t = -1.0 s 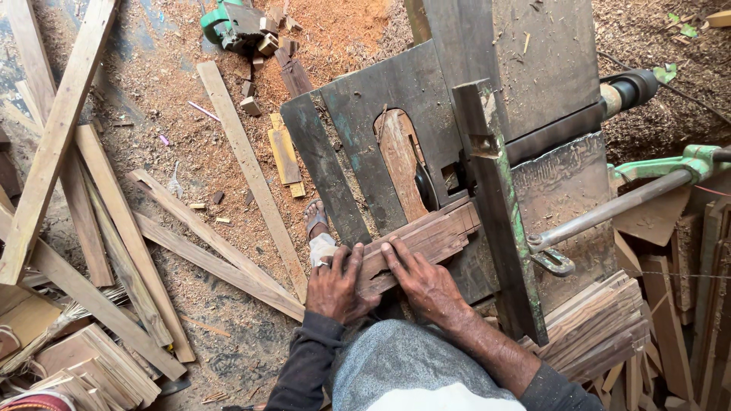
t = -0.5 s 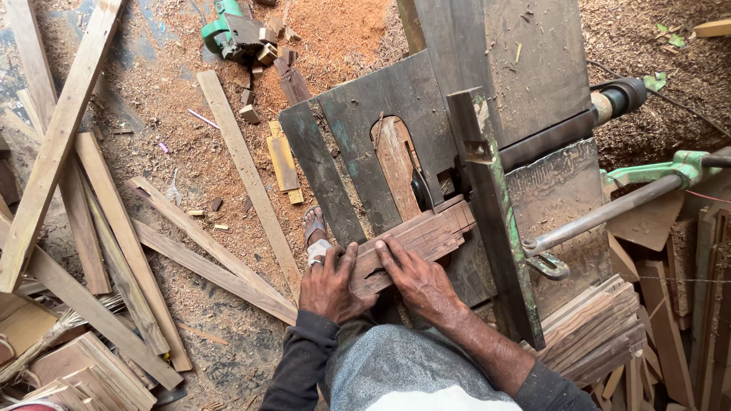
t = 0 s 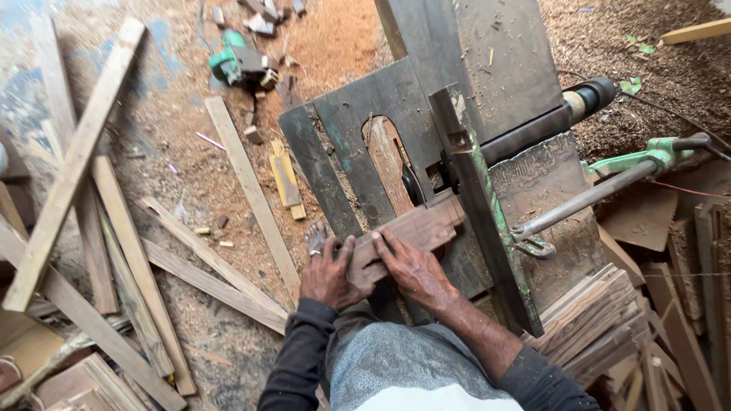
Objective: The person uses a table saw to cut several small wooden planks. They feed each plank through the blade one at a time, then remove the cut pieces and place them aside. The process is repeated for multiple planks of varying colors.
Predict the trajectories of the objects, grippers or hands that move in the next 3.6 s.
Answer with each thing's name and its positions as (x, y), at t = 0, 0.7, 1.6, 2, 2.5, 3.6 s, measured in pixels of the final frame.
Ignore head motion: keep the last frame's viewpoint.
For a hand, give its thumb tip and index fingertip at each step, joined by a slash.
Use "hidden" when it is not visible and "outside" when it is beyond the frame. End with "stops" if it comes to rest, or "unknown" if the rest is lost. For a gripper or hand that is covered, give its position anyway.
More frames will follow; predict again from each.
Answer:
notched reddish-brown wooden plank: (409, 237) (414, 297) (410, 256) (406, 250) (403, 249) (398, 238)
left hand: (371, 290)/(351, 235) (364, 314)/(377, 295) (380, 302)/(361, 252) (375, 301)/(356, 251) (368, 303)/(349, 254) (365, 291)/(344, 238)
right hand: (397, 266)/(373, 229) (398, 309)/(394, 297) (403, 283)/(376, 256) (400, 277)/(374, 253) (391, 271)/(367, 256) (392, 266)/(363, 245)

